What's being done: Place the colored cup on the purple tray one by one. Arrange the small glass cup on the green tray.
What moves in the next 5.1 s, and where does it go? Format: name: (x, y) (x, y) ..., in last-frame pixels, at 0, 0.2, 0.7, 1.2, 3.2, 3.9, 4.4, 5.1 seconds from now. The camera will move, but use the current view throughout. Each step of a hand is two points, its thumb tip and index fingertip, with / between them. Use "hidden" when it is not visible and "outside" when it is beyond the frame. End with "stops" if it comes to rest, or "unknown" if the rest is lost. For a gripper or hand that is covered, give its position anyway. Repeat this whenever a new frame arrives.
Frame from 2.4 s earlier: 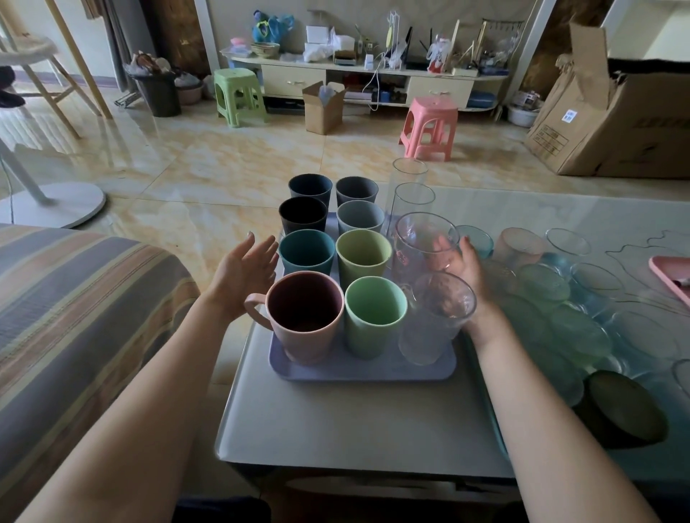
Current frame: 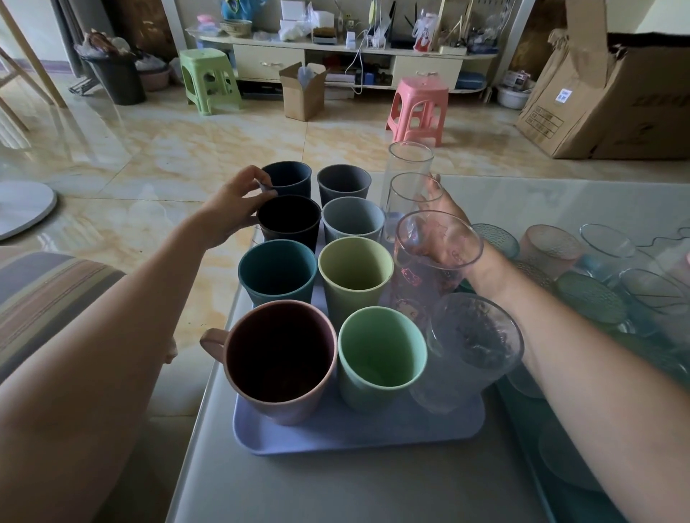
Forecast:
dark navy cup: (287, 180) (296, 181) (296, 182) (303, 185) stops
left hand: (275, 192)/(272, 189) (280, 196)/(282, 192) (281, 194)/(281, 193) (286, 158)/(309, 148) (245, 174)/(283, 199) (305, 160)/(318, 145) (640, 260)/(585, 236) (476, 262)/(505, 262)
right hand: (402, 186)/(375, 230) (428, 169)/(387, 197) (427, 174)/(384, 209) (433, 174)/(399, 193) (420, 206)/(401, 270) (583, 182)/(549, 197) outside outside/(652, 266)

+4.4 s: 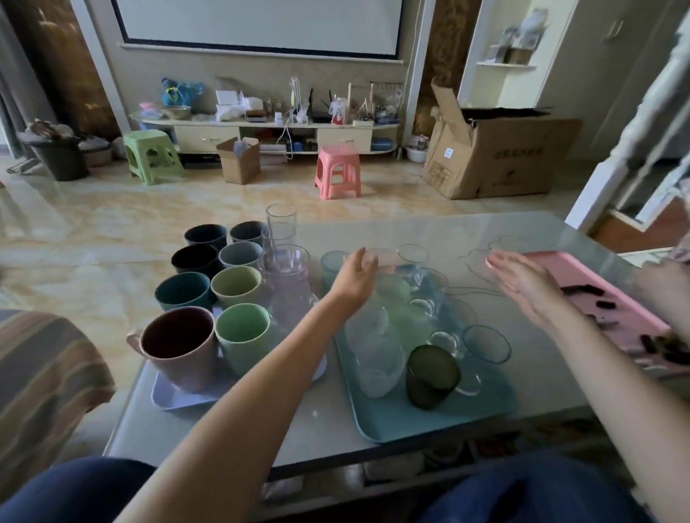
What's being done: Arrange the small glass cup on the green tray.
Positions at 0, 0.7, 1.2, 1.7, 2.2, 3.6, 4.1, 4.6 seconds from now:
frosted clear glass: (378, 367) (378, 367) (378, 367) (378, 367) (381, 370) (378, 381) stops
left hand: (376, 257)/(365, 249) (325, 274)/(346, 272) (315, 264)/(322, 262) (348, 284)/(335, 288) (360, 368)/(340, 312) (360, 299)/(361, 290) (356, 288)/(354, 304) (353, 274)/(352, 270)
right hand: (499, 260)/(491, 253) (459, 263)/(447, 267) (436, 253)/(416, 253) (451, 252)/(436, 254) (406, 304)/(397, 309) (408, 291)/(393, 294) (394, 270)/(377, 265) (385, 260)/(379, 264)

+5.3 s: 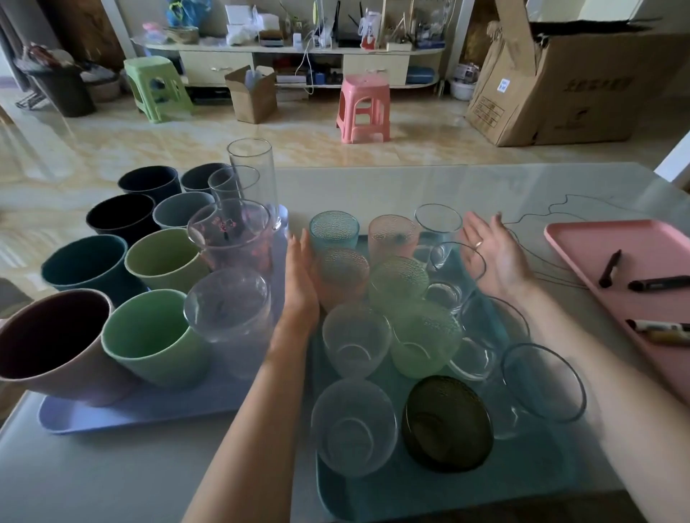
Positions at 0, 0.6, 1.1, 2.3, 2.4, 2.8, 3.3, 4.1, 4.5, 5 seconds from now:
left hand: (299, 228)/(316, 232) (301, 237)/(318, 231) (340, 243)/(318, 232) (340, 275)/(316, 234) (342, 276)/(319, 234) (338, 275)/(317, 236) (334, 272)/(316, 237) (308, 323)/(310, 323) (305, 347)/(313, 335) (295, 351)/(311, 325)
right hand: (491, 213)/(467, 215) (482, 216)/(447, 214) (419, 211)/(413, 194) (390, 205)/(389, 211) (399, 196)/(395, 199) (391, 261)/(395, 254) (399, 233)/(398, 236) (553, 290)/(511, 287) (563, 337)/(514, 331) (556, 338)/(511, 332)

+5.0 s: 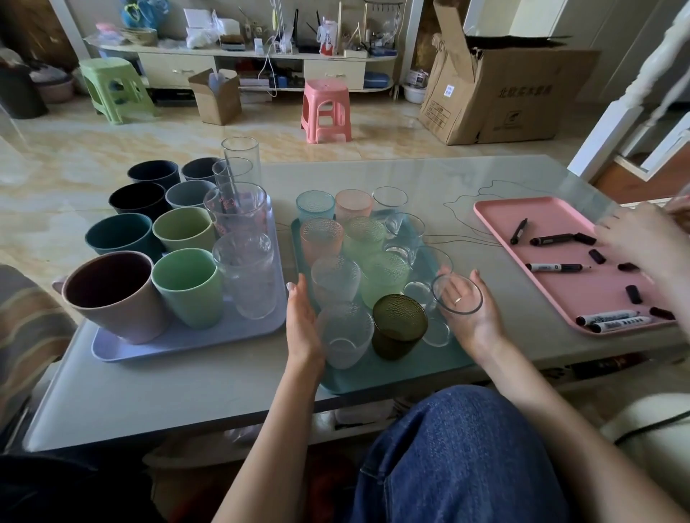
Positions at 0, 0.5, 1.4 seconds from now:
green tray: (383, 302) (383, 300) (357, 264)
left hand: (292, 287)/(300, 274) (310, 336)/(304, 306) (299, 325)/(293, 296)
right hand: (470, 269)/(442, 268) (469, 317)/(466, 314) (442, 280)/(434, 279)

